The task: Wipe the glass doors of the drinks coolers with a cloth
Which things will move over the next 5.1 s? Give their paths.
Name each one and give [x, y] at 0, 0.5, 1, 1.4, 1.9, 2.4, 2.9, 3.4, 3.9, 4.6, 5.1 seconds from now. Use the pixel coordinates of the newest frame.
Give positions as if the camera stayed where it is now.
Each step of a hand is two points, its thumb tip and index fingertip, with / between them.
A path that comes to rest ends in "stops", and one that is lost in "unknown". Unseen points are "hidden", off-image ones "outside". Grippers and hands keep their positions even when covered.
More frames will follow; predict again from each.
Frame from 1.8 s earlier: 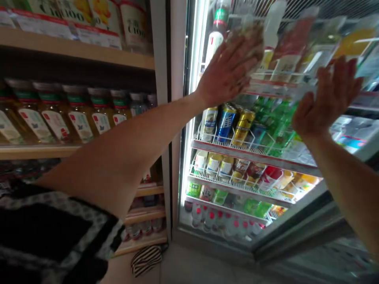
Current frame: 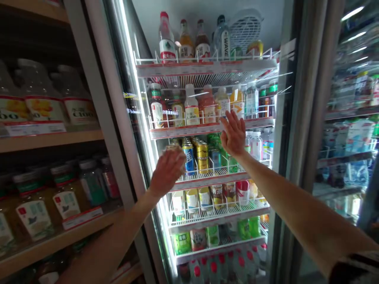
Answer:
crumpled beige cloth: [175, 155] [184, 149] [203, 139] [200, 122] [178, 93] [201, 88] [238, 111] [226, 101] [172, 79] [163, 104] [166, 132]
left hand: [180, 170]/[184, 160] [191, 166]/[194, 154] [203, 147]/[207, 133] [201, 132]/[205, 117] [195, 109]/[193, 92] [219, 103]/[217, 89] [242, 120]/[244, 106] [230, 112]/[232, 98] [196, 95]/[191, 79] [181, 119]/[177, 103] [177, 144]/[174, 130]
right hand: [223, 132]/[219, 117] [223, 133]/[219, 118] [222, 133]/[218, 118] [223, 134]/[219, 118] [231, 128]/[227, 113] [254, 115]/[262, 96] [255, 115]/[261, 99] [255, 115]/[259, 100] [240, 98]/[244, 83] [241, 99]/[245, 84] [209, 125]/[208, 109]

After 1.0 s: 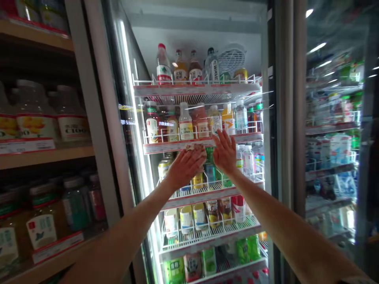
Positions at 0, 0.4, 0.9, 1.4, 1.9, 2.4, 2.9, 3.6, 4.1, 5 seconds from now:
crumpled beige cloth: [197, 153] [193, 137] [172, 111] [194, 106] [229, 127] [218, 118] [167, 98] [158, 120] [161, 147] [170, 166]
left hand: [196, 161]/[200, 148] [195, 146]/[198, 132] [188, 125]/[186, 110] [211, 120]/[209, 107] [233, 136]/[234, 122] [222, 128]/[223, 116] [189, 112]/[185, 98] [176, 134]/[172, 120] [171, 159]/[168, 145] [177, 184]/[180, 171]
right hand: [215, 147]/[211, 133] [216, 148]/[212, 133] [223, 143]/[219, 128] [244, 130]/[250, 114] [245, 130]/[249, 116] [245, 130]/[248, 117] [231, 115]/[233, 102] [232, 116]/[234, 103] [202, 140]/[202, 124] [204, 139]/[203, 125]

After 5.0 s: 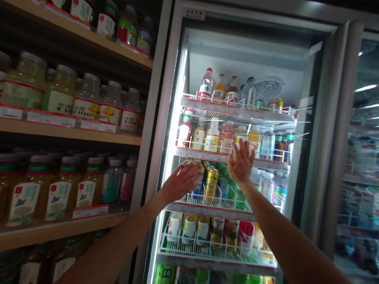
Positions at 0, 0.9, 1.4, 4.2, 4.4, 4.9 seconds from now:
crumpled beige cloth: [194, 170] [206, 193] [199, 169] [249, 167] [270, 172] [267, 179]
left hand: [197, 189]/[203, 178] [201, 201]/[211, 193] [202, 189]/[208, 178] [199, 171]/[198, 154] stops
right hand: [230, 155]/[232, 142] [231, 155]/[232, 142] [232, 155]/[233, 142] [240, 181]/[240, 166] [250, 180]/[252, 166] [253, 187]/[256, 173]

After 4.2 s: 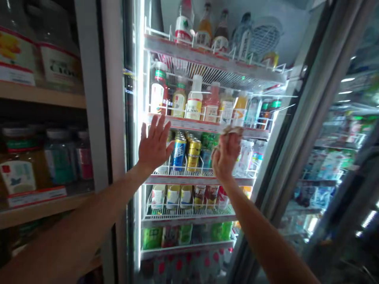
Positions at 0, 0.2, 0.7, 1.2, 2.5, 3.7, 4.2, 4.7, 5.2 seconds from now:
crumpled beige cloth: [232, 136] [252, 140] [248, 148] [209, 145] [228, 148] [245, 157] [221, 160] [200, 169] [234, 159]
right hand: [221, 151]/[222, 135] [232, 150]/[235, 134] [234, 156]/[238, 142] [206, 159]/[206, 143] [211, 162]/[212, 147] [235, 165]/[241, 151] [217, 171]/[217, 157] [200, 182]/[193, 171] [221, 168]/[223, 154]

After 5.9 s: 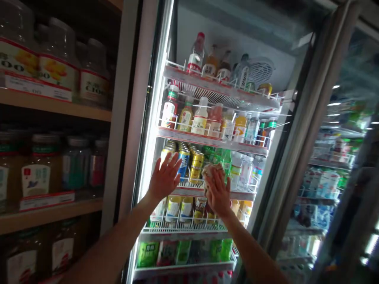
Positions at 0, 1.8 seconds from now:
crumpled beige cloth: [212, 174] [236, 177]
right hand: [214, 185]/[209, 173] [230, 190]/[230, 175]

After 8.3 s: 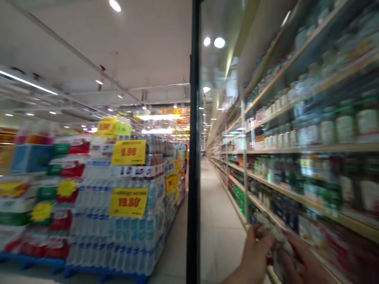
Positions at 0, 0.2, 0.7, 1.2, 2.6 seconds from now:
crumpled beige cloth: [275, 243] [328, 208] [344, 232] [329, 238] [374, 216]
glass cooler door: [290, 146] [290, 146] [267, 166] [265, 166] [270, 169]
left hand: [270, 234]/[263, 227] [243, 224]/[236, 210] [260, 237]/[257, 216] [268, 244]/[267, 222] [258, 229]/[252, 208]

